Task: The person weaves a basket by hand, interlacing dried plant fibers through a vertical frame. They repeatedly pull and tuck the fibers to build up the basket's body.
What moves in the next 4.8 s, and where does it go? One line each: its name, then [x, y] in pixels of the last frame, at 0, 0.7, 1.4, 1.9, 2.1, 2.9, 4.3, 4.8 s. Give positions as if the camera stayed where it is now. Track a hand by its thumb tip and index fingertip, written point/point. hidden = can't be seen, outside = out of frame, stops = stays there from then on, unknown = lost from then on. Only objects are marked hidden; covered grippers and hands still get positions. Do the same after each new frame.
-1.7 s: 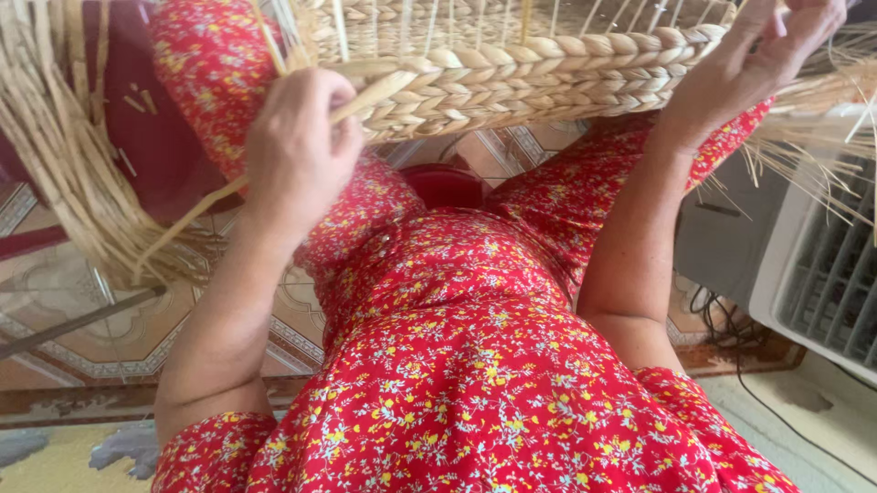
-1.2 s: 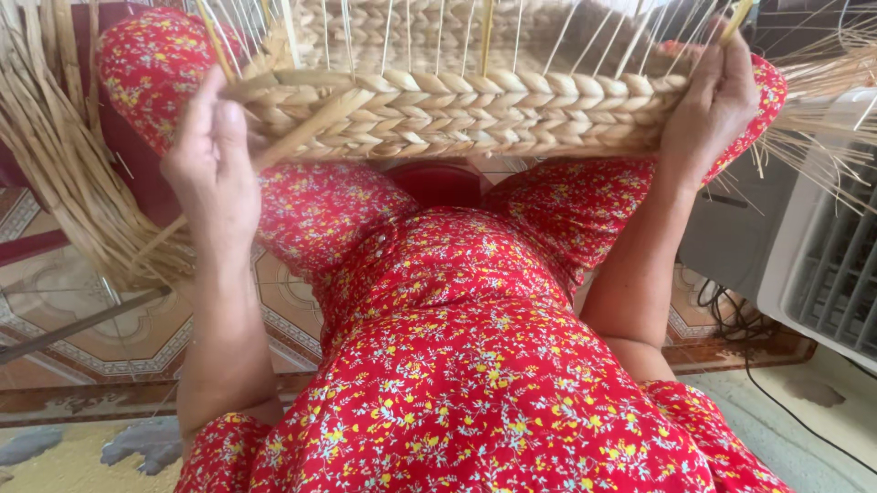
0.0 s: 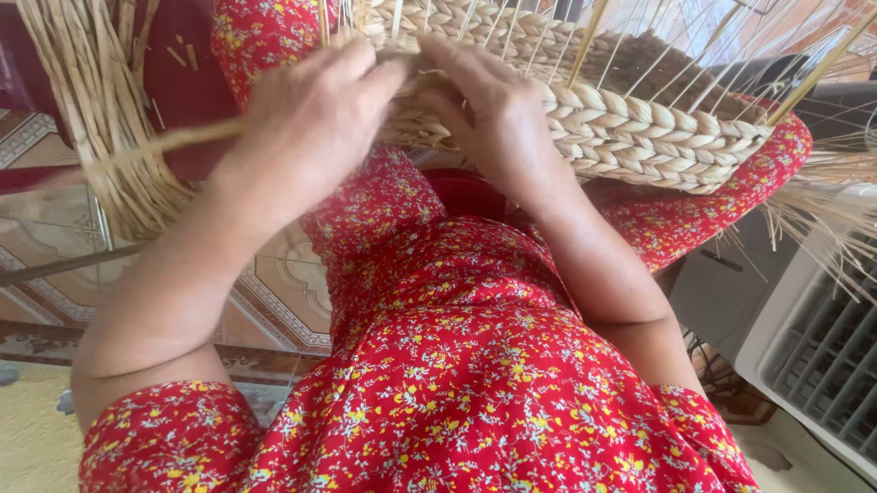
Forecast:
woven basket with wire frame: [562, 96] [558, 89] [565, 85] [569, 85] [568, 87] [568, 83] [524, 71] [585, 73]
dried fiber strand: [206, 133] [368, 84] [253, 89] [207, 91] [163, 111] [207, 136] [406, 89] [406, 89]
left hand: [388, 90]/[398, 57] [370, 16]/[356, 19] [405, 73]/[399, 33] [395, 74]/[387, 61] [386, 46]/[379, 44] [379, 58]/[366, 40] unknown
right hand: [417, 88]/[422, 27] [426, 54]/[430, 37] [433, 40]/[423, 30] [439, 31]/[449, 16] [407, 57]/[410, 32] [399, 29]/[396, 24] [722, 49]/[716, 43] [548, 142]/[555, 100]

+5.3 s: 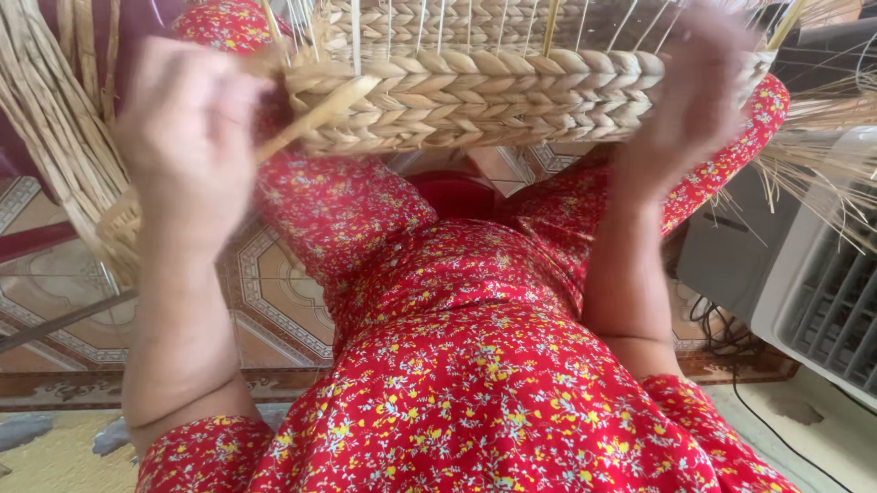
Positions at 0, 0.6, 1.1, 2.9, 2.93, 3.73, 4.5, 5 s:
woven basket with wire frame: [521, 71] [511, 78] [497, 79] [516, 57] [516, 56] [514, 57] stops
dried fiber strand: [312, 120] [312, 120] [312, 120] [186, 142] [186, 142] [331, 11] [115, 73] [262, 19]
dried fiber strand: [260, 75] [285, 113] [276, 107] [350, 72] [350, 71] [326, 77] [180, 76] [35, 75]
left hand: [257, 91]/[265, 97] [283, 132]/[294, 137] [269, 119]/[280, 112] [345, 118]/[331, 50] [338, 112]/[329, 52] [322, 18]/[323, 27] [295, 73]/[284, 57] [256, 64]/[248, 53]
right hand: [684, 57]/[691, 40] [731, 95]/[770, 48] [705, 105]/[739, 61] outside outside [356, 29]/[355, 18] [340, 11]/outside [301, 26]/[306, 11]

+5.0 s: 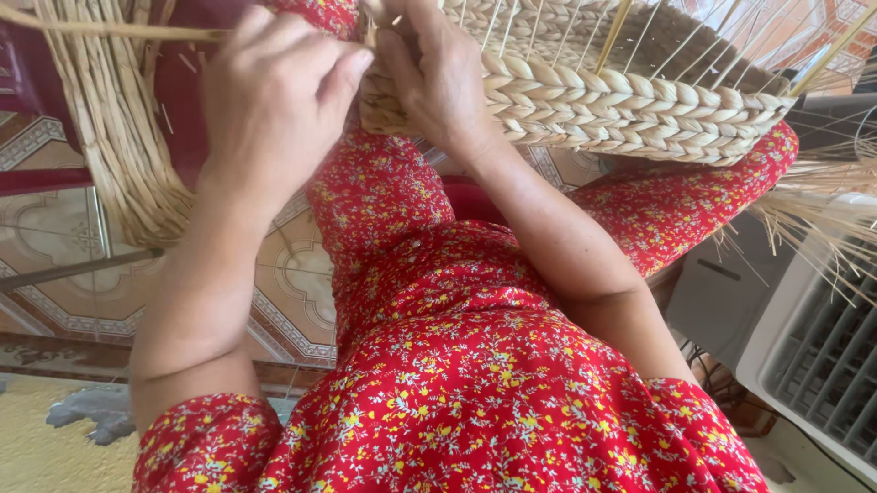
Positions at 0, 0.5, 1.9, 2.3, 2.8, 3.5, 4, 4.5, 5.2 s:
dried fiber strand: [377, 14] [349, 54] outside [344, 182] [214, 161] [210, 165] [218, 160] [222, 175] [191, 138]
dried fiber strand: [151, 32] [190, 32] hidden outside outside [249, 10] [244, 74] [216, 123] [166, 105]
left hand: [342, 54]/[338, 43] outside [340, 29]/[339, 26] [309, 39]/[314, 34] [293, 32]/[302, 35] [207, 41]/[244, 58] [182, 28]/[204, 35] [170, 70]/[186, 51] [340, 86]/[328, 68]
right hand: [381, 28]/[390, 15] [379, 7]/outside [352, 42]/[357, 26] [341, 43]/[360, 27] [345, 40]/[362, 16] [352, 38]/[362, 12] [353, 34]/[363, 8] [354, 37]/[354, 13] [358, 36]/[356, 36]

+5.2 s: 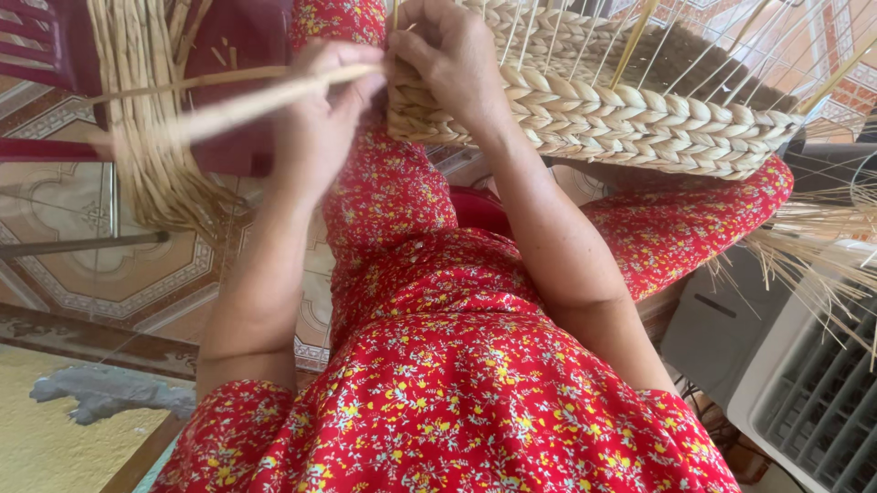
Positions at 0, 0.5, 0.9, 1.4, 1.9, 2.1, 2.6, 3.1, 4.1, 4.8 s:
woven basket with wire frame: [589, 93] [602, 92] [573, 93] [607, 147] [619, 156] [601, 151] [577, 142] [589, 144] [577, 139] [603, 138]
dried fiber strand: [240, 110] [351, 12] [551, 46] [628, 147] [628, 186] [679, 127] [800, 183] [596, 153] [787, 167] [692, 209]
dried fiber strand: [219, 78] [241, 116] [477, 177] [539, 277] [571, 270] [567, 268] [552, 270] hidden hidden [484, 119]
left hand: [381, 76]/[372, 58] [349, 44]/[353, 33] outside [481, 169]/[451, 91] [480, 149]/[442, 73] [548, 185]/[552, 166] [790, 224]/[805, 215] [691, 226]/[756, 189] [754, 160]/[717, 167] [649, 230]/[699, 181]
right hand: [401, 33]/[399, 33] [389, 44]/[408, 31] [683, 181]/[707, 164] [741, 207]/[782, 171] [734, 205]/[757, 204] [737, 201]/[761, 197] [747, 197]/[761, 199] [758, 180]/[763, 186] [736, 188]/[745, 183] [733, 186]/[739, 180]

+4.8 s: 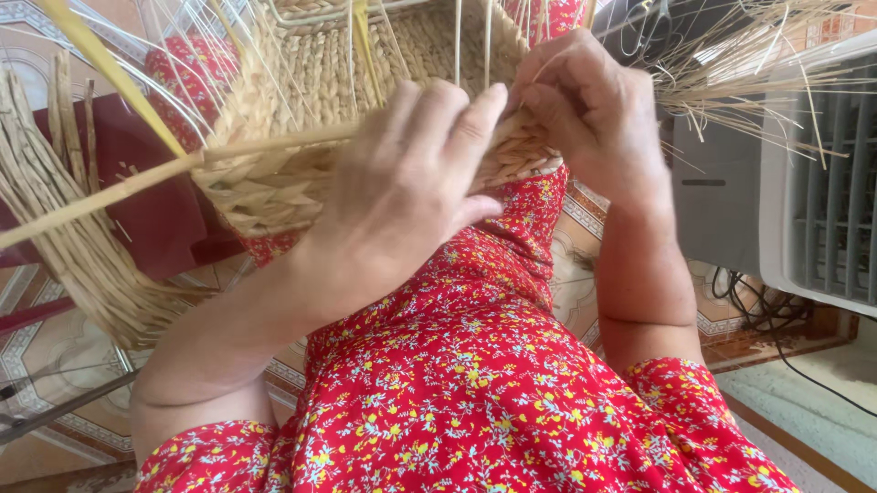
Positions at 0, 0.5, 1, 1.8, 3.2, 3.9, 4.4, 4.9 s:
woven basket with wire frame: [377, 103] [375, 82] [364, 100] [397, 90] [391, 97] [373, 90] [378, 104] [409, 105]
dried fiber strand: [510, 126] [429, 28] [357, 111] [402, 66] [401, 94] [407, 112] [405, 135] [388, 120]
dried fiber strand: [192, 162] [183, 175] [223, 295] hidden [140, 278] [181, 293] [386, 173] [282, 248]
left hand: [470, 170]/[468, 104] [507, 143]/[465, 131] [466, 123]/[484, 97] [448, 159]/[412, 132] [388, 137]/[350, 122] [396, 130]/[372, 96] [378, 150]/[354, 145] [56, 197]/[48, 197]
right hand: [537, 81]/[533, 75] [504, 83]/[511, 75] [500, 99]/[500, 95] [465, 100]/[475, 86] [424, 105]/[429, 85] [438, 109]/[426, 100] [433, 89]/[444, 92] [675, 72]/[655, 70]

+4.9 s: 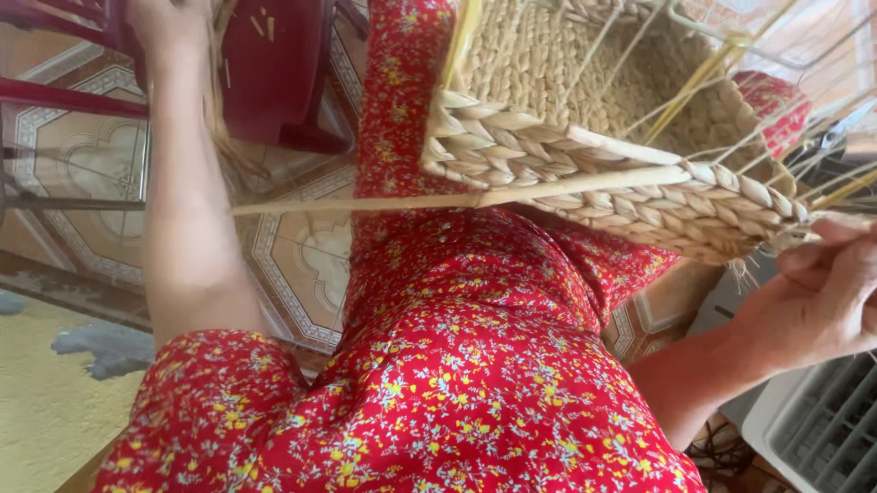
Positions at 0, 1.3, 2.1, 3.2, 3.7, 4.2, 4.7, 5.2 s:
woven basket with wire frame: [603, 130] [672, 127] [676, 125] [666, 114] [671, 126] [644, 119] [656, 115] [650, 120]
dried fiber strand: [466, 200] [466, 200] [471, 124] [464, 136] [623, 147] [681, 80] [690, 75] [734, 80]
dried fiber strand: [215, 82] [522, 181] [453, 130] [448, 138] [482, 167] [433, 194] [638, 182] [542, 233]
left hand: [211, 14]/[203, 10] [362, 156]/[367, 131] [679, 187]/[709, 156] [669, 180]/[695, 152] [632, 126]/[636, 124] [643, 242]/[659, 222] [640, 147]/[667, 123] [647, 117]/[642, 101]
right hand: outside/[860, 233] [800, 296]/[804, 241] [719, 153]/[737, 162] [741, 141]/[744, 150] [692, 169]/[712, 155] [693, 132]/[719, 124] [695, 131]/[714, 127] [667, 145]/[683, 135]

